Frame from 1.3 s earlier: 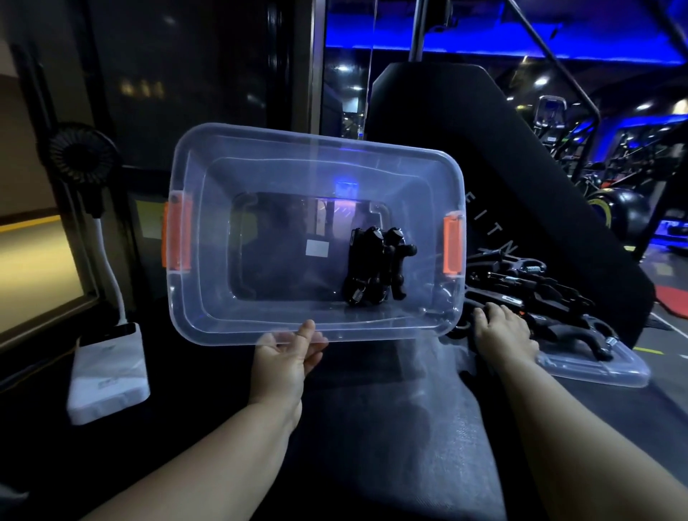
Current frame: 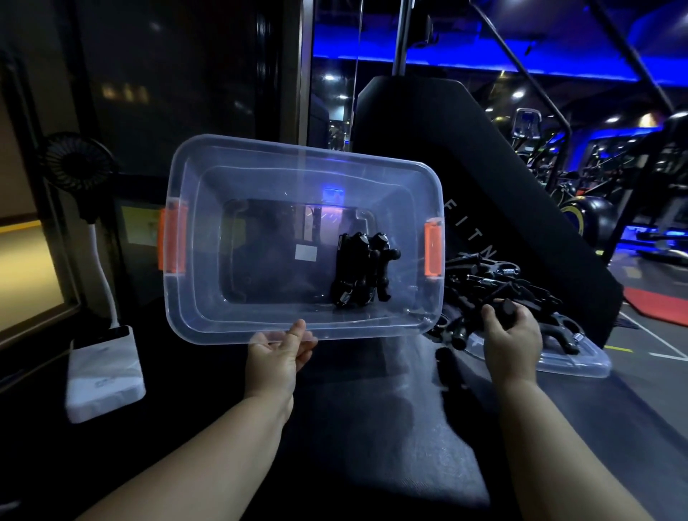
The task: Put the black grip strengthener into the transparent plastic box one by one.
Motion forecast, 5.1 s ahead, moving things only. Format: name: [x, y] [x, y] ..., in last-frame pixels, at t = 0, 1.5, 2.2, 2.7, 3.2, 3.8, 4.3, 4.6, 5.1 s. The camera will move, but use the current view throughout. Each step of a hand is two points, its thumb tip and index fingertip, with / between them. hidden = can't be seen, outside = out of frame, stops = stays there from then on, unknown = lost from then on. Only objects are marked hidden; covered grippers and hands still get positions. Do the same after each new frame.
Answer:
black grip strengthener: [480, 321] [453, 345] [442, 347] [432, 388] [427, 354] [403, 269] [349, 265] [343, 266] [333, 265]
left hand: [299, 319]/[289, 328] [299, 320]/[288, 329] [299, 320]/[288, 329] [299, 321]/[286, 330] [299, 321]/[285, 329] [280, 316]/[287, 330] [257, 319]/[293, 321] stops
right hand: [486, 307]/[493, 309] [453, 337]/[447, 346] [448, 333]/[443, 354] [440, 369]/[464, 360] [439, 343]/[443, 347] [404, 261]/[427, 254] [353, 269]/[370, 239] [349, 274]/[354, 232] [347, 259]/[350, 249]

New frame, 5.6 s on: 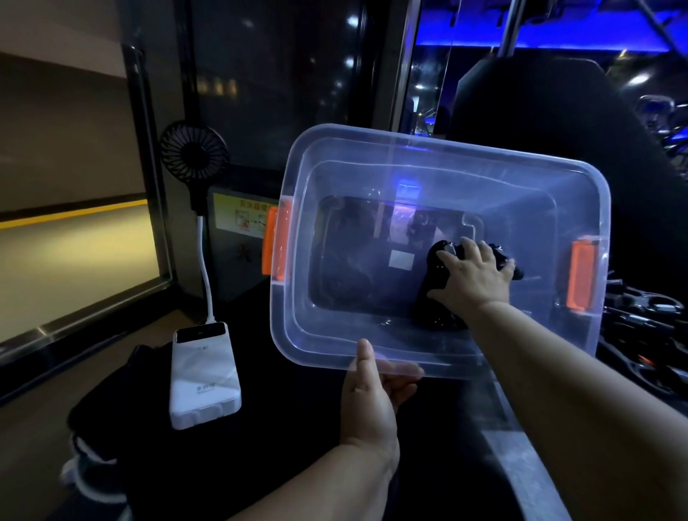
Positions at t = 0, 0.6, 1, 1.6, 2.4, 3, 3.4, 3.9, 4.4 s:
black grip strengthener: [581, 378] [581, 378] [581, 378] [581, 378] [576, 384] [590, 402] [613, 430] [631, 451] [639, 449]
left hand: [362, 341]/[396, 360] [365, 342]/[400, 364] [362, 340]/[396, 359] [366, 336]/[409, 366] [388, 345]/[400, 364] stops
right hand: [427, 292]/[439, 256] [421, 293]/[431, 255] [420, 285]/[429, 245] [643, 345]/[636, 339] [568, 371]/[557, 360] [603, 394]/[585, 385] [608, 424]/[625, 415] [592, 451]/[643, 417] [589, 465]/[642, 410]

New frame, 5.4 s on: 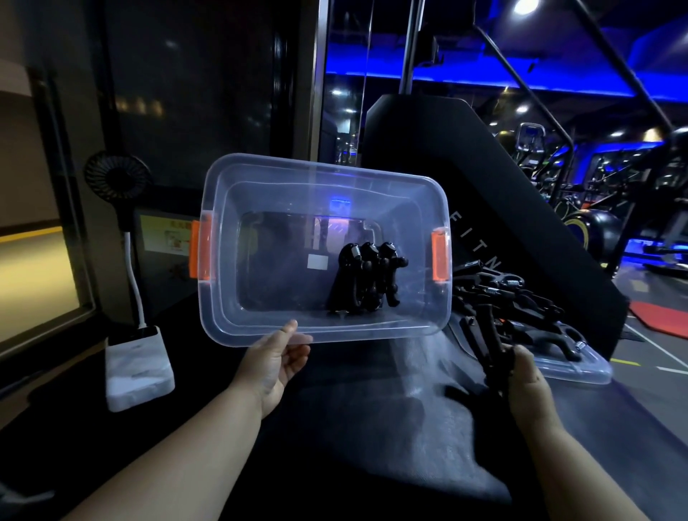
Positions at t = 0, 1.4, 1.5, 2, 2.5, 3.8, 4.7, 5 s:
black grip strengthener: [491, 349] [497, 354] [494, 330] [356, 264] [338, 275] stops
left hand: [297, 323]/[305, 338] [279, 314]/[304, 338] [273, 313]/[304, 337] [276, 316]/[301, 329] [278, 317]/[301, 338] [280, 320]/[308, 337] [287, 317]/[308, 336] [287, 317]/[306, 336]
right hand: [511, 347]/[487, 361] [495, 354]/[507, 337] [492, 339]/[510, 313] [359, 278]/[368, 237] [342, 291]/[334, 270] [322, 300]/[315, 264] [425, 286]/[429, 278] [480, 319]/[486, 312]

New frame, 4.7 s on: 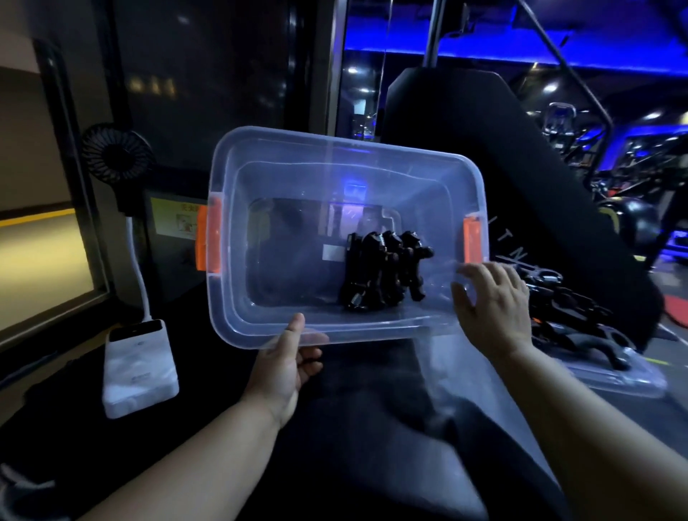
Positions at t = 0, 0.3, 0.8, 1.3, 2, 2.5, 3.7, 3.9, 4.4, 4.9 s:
black grip strengthener: [591, 346] [591, 346] [591, 346] [591, 346] [591, 346] [620, 373] [615, 372] [610, 368] [599, 360] [603, 355]
right hand: [458, 284]/[461, 274] [516, 320]/[523, 312] [517, 342]/[527, 350] [516, 347]/[533, 354] [523, 364]/[544, 372] [532, 362]/[549, 371] [550, 358]/[567, 348] [569, 352]/[590, 352] [571, 348]/[622, 363] [573, 346]/[635, 361]

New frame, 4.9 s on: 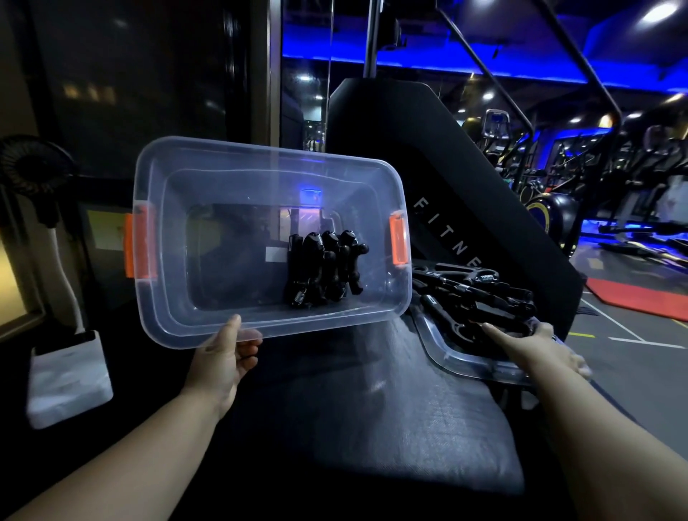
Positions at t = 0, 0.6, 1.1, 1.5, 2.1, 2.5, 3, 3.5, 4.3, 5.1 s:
black grip strengthener: [516, 328] [527, 324] [521, 310] [421, 236] [288, 257] [284, 264] [279, 262] [279, 264] [286, 268] [286, 268]
right hand: [482, 320]/[535, 329] [494, 330]/[573, 315] [512, 319]/[570, 298] [424, 252]/[479, 203] [302, 259]/[301, 226] [291, 262]/[297, 239] [285, 254]/[298, 240] [276, 276]/[286, 227] [348, 243]/[366, 230] [462, 320]/[469, 321]

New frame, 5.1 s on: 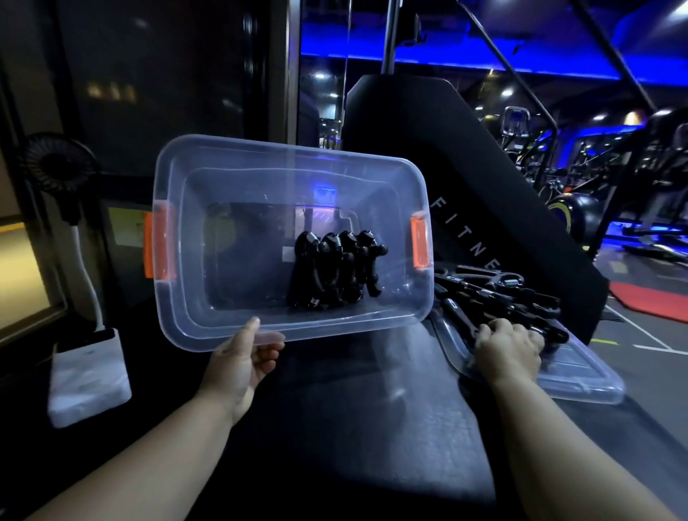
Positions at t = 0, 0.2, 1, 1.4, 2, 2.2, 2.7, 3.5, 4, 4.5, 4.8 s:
black grip strengthener: [469, 323] [469, 327] [464, 334] [454, 335] [449, 341] [449, 343] [446, 351] [446, 364] [443, 369] [338, 263] [307, 269]
right hand: [487, 326]/[493, 327] [491, 333]/[493, 325] [447, 338]/[462, 346] [450, 325]/[459, 351] [445, 341]/[463, 355] [443, 342]/[471, 339] [433, 346]/[470, 323] [428, 361]/[466, 353] [451, 383]/[449, 357] [339, 289]/[353, 263] [307, 286]/[323, 269]

